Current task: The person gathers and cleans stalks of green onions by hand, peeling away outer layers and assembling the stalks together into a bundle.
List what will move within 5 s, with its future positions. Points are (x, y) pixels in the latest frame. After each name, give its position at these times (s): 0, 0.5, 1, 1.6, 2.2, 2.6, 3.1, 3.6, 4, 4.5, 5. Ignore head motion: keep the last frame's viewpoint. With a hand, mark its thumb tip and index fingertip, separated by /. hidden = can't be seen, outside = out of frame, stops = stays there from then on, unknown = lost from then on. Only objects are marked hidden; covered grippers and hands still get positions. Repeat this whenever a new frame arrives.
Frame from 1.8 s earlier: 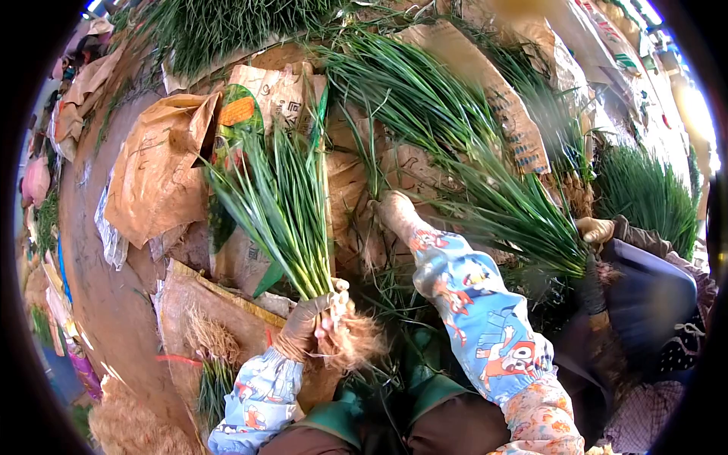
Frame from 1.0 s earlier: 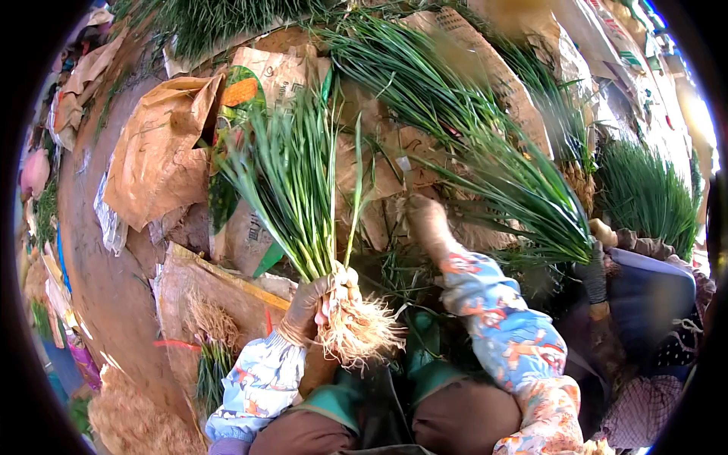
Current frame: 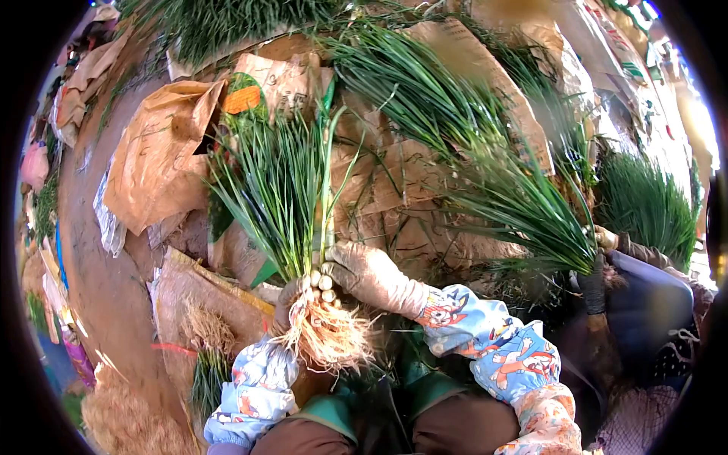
bundle of green onions: (293, 233) (311, 232) (261, 220) (282, 223) (276, 223) (280, 224) (286, 228) (287, 224) (305, 224) (309, 223) (302, 226)
single green onion stalk: hidden hidden hidden (448, 137) (323, 197) hidden hidden hidden hidden hidden hidden
single green onion stalk: hidden hidden hidden hidden hidden hidden hidden (372, 157) (351, 207) hidden hidden
single green onion stalk: hidden hidden hidden hidden hidden hidden hidden hidden (380, 178) (380, 178) (394, 193)
left hand: (305, 283)/(312, 283) (323, 293)/(332, 294) (302, 282)/(319, 278) (294, 277)/(315, 262) (297, 293)/(308, 279) (318, 279)/(333, 266) (317, 289)/(330, 279) (330, 274)/(341, 264) (337, 277)/(350, 276) (346, 282)/(350, 282) (335, 282)/(340, 279)
right hand: (329, 276)/(324, 264) (354, 293)/(349, 285) (460, 142)/(472, 139) (438, 187)/(449, 179) (406, 249)/(417, 248) (382, 182)/(389, 182) (385, 252)/(385, 249) (380, 204)/(386, 201) (349, 241)/(352, 245) (368, 257)/(370, 253) (393, 245)/(391, 240)

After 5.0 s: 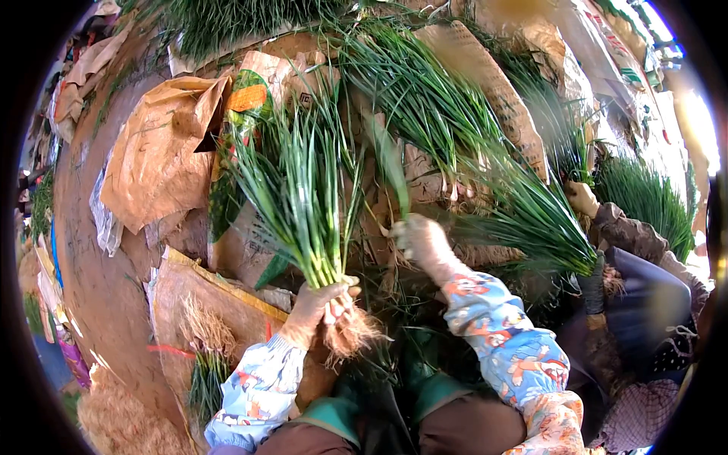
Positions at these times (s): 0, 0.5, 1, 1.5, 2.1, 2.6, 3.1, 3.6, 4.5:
bundle of green onions: (309, 225) (298, 235) (250, 230) (291, 226) (298, 225) (304, 220) (330, 214) (314, 216) (321, 217)
single green onion stalk: (400, 193) (375, 220) (320, 219) hidden hidden hidden hidden hidden hidden
single green onion stalk: hidden (356, 175) (356, 175) (352, 198) (343, 199) hidden hidden hidden hidden
single green onion stalk: hidden hidden hidden hidden hidden hidden (396, 189) (356, 196) hidden
left hand: (343, 283)/(347, 280) (340, 300)/(347, 291) (300, 293)/(308, 277) (343, 287)/(348, 283) (331, 290)/(344, 274) (340, 296)/(345, 279) (372, 290)/(376, 282) (331, 284)/(350, 259) (347, 288)/(362, 261)
right hand: (398, 246)/(395, 241) (368, 255)/(358, 269) (410, 290)/(413, 290) (360, 246)/(358, 235) (391, 197)/(397, 192) (421, 235)/(429, 222) (400, 256)/(399, 245) (424, 210)/(430, 213) (447, 167)/(462, 162)

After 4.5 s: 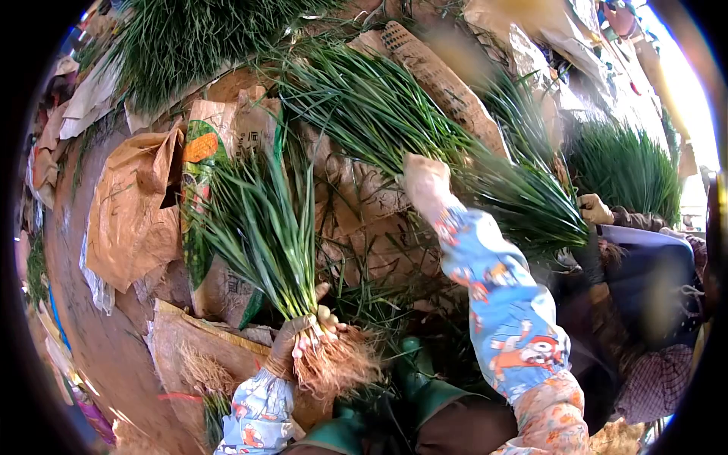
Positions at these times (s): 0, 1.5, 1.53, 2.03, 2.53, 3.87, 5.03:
single green onion stalk: hidden hidden hidden (328, 194) (303, 241) hidden hidden
single green onion stalk: hidden hidden hidden (363, 180) (363, 180) (314, 251) hidden
left hand: (310, 321)/(325, 290) (320, 324)/(330, 314) (321, 325)/(331, 313) (313, 318)/(316, 296) (313, 315)/(322, 302) (315, 325)/(318, 318) (324, 321)/(332, 317)
right hand: (398, 177)/(414, 168) (332, 301)/(327, 294) (333, 303)/(328, 297) (358, 243)/(347, 237) (317, 282)/(307, 271) (395, 279)/(390, 274) (364, 315)/(370, 300)

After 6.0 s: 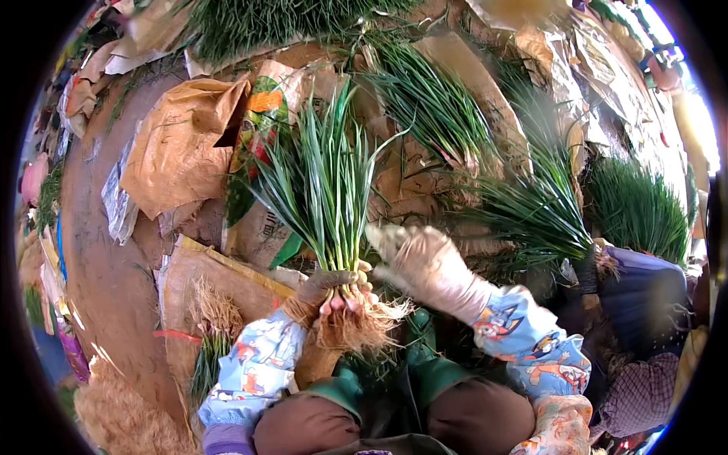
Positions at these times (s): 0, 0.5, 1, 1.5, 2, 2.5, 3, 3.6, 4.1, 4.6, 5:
bundle of green onions: (330, 216) (381, 289) (489, 177) (468, 201) (452, 213) (355, 301) (52, 299) (178, 381) (217, 351) (226, 349) (226, 349)
left hand: (353, 274)/(364, 268) (307, 404)/(332, 389) (271, 300)/(265, 261) (410, 206)/(394, 208) (363, 213)/(376, 211) (263, 223)/(282, 204) unknown
right hand: (378, 274)/(368, 251) (354, 273)/(316, 258) (459, 178)/(479, 160) (447, 199)/(459, 160) (431, 202)/(444, 159) (352, 291)/(379, 153) (439, 310)/(440, 309) (441, 319)/(445, 323) (462, 368)/(470, 364) (516, 397)/(519, 385) (584, 409)/(578, 382)

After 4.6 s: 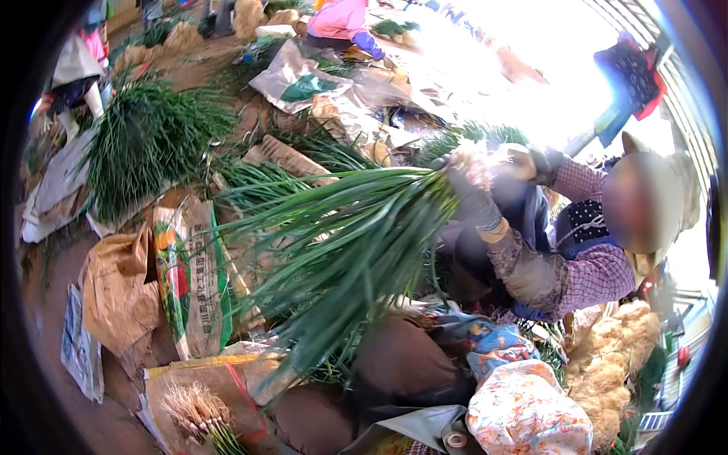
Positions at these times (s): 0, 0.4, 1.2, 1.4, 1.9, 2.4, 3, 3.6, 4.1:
bundle of green onions: (381, 222) (381, 222) (389, 245) (357, 256) (332, 255) (261, 291) (210, 322) (243, 336) (103, 410)
left hand: (199, 432)/(180, 425) (331, 258)/(282, 175) (410, 256)/(389, 225) (370, 245)/(358, 221) (324, 253)/(307, 226) (244, 253)/(218, 230) (162, 289)/(165, 256) (216, 306)/(196, 267) unknown
right hand: (422, 325)/(423, 319) (454, 284)/(438, 278) (367, 284)/(370, 268) (360, 279)/(367, 261) (389, 217)/(382, 206) (342, 238)/(336, 192) (362, 151)/(329, 134) (129, 252)/(108, 194) (307, 305)/(298, 289)

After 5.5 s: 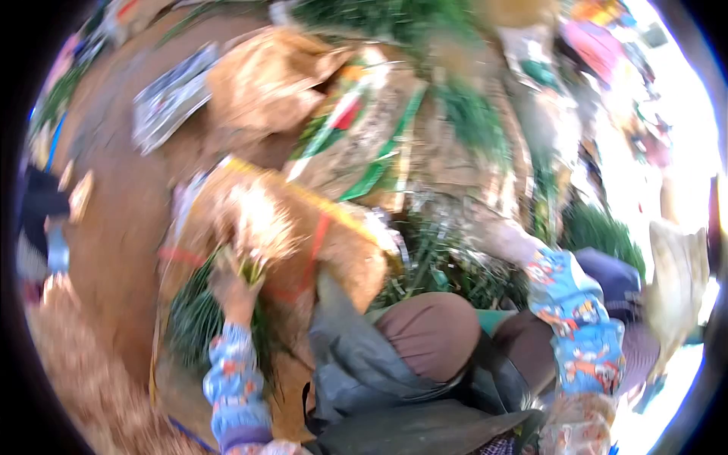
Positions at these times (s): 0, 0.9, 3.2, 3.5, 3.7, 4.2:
bundle of green onions: (227, 284) (336, 238) stops
loose pile of green onions: (475, 125) (496, 135) (536, 147) stops
small bunch of green onions: hidden hidden (448, 163) (457, 175) (456, 174) (458, 156)
left hand: (260, 277)/(227, 252) (366, 170)/(363, 149) (470, 199)/(464, 209) (470, 200)/(463, 209) (464, 203)/(461, 214) (472, 190)/(470, 197)
right hand: (475, 241)/(471, 230) (481, 171)/(486, 173) (477, 180)/(480, 186) (465, 203)/(462, 200) (458, 197)/(456, 198) (470, 177)/(475, 184)

